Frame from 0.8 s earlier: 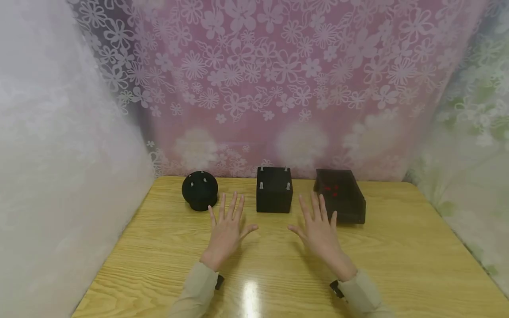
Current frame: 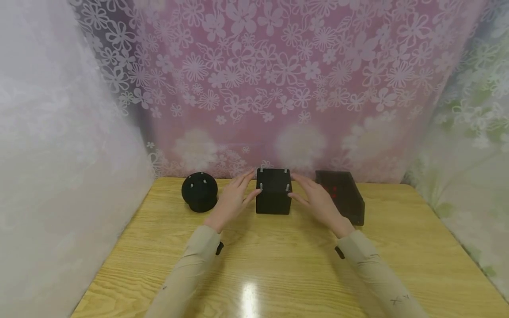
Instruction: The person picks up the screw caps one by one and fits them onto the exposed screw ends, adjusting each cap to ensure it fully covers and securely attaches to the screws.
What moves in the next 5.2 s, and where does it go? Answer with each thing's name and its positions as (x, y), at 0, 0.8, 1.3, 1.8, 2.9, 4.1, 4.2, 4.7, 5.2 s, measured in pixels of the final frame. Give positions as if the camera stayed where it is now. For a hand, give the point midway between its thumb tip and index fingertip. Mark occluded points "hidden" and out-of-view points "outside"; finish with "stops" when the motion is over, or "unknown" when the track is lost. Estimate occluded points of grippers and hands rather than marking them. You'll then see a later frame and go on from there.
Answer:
black square block with screws: (274, 192) (274, 191) (273, 191) (274, 194) (274, 200) (276, 207) (275, 208) (276, 210) (277, 214)
left hand: (264, 181) (272, 185) (272, 185) (271, 188) (272, 195) unknown
right hand: (295, 185) (290, 188) (289, 188) (289, 190) (289, 197) (291, 204) (292, 205) (291, 207) (293, 212)

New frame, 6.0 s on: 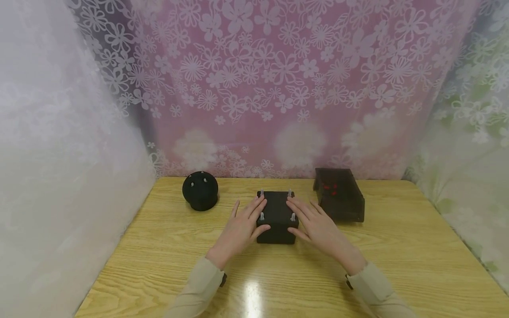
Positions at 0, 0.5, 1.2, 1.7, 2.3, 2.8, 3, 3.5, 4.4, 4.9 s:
right hand: (293, 216) (293, 217) (291, 222) (291, 221) (302, 213) (334, 184) (334, 184) (339, 191) (340, 194) unknown

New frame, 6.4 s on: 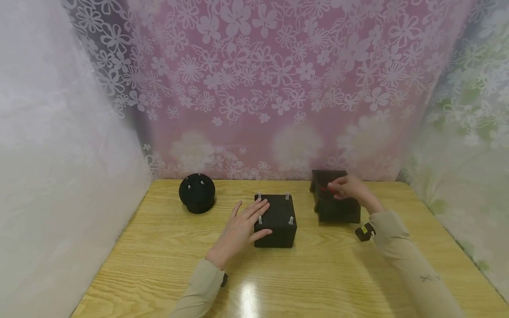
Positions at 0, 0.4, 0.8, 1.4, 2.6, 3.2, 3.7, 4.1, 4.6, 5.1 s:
red screw cap: (328, 188) (323, 186) (313, 185) (299, 181) (273, 179) (264, 183) (260, 191) (259, 193) stops
right hand: (333, 186) (326, 183) (316, 181) (304, 176) (278, 174) (269, 180) (266, 188) (265, 190) (264, 192) (263, 194)

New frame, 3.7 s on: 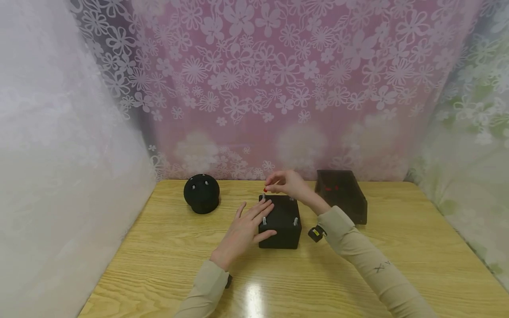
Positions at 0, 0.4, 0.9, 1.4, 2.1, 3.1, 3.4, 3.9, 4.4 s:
right hand: (271, 187) (270, 189) (269, 191) (268, 193) (271, 185) (293, 178) (309, 176) (328, 175) (333, 179)

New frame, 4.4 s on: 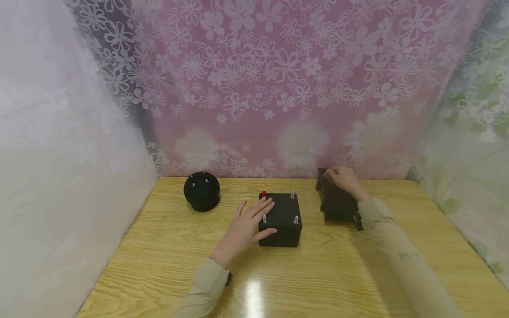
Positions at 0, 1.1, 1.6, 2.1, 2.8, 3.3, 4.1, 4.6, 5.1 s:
red screw cap: hidden hidden hidden hidden (332, 182) (325, 180) (308, 182) (300, 186) (295, 189)
right hand: (331, 173) (334, 188) (339, 191) (336, 187) (336, 176) (328, 175) (312, 178) (305, 182) (299, 184)

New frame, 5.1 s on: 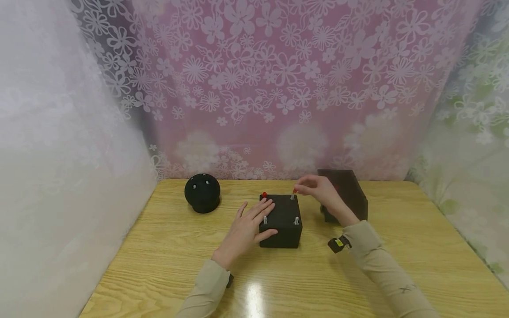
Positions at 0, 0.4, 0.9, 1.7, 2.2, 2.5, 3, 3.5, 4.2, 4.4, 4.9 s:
right hand: (300, 186) (298, 187) (297, 188) (296, 191) (296, 192) (296, 192) (304, 183) (324, 171) (333, 173) (332, 178) (330, 186)

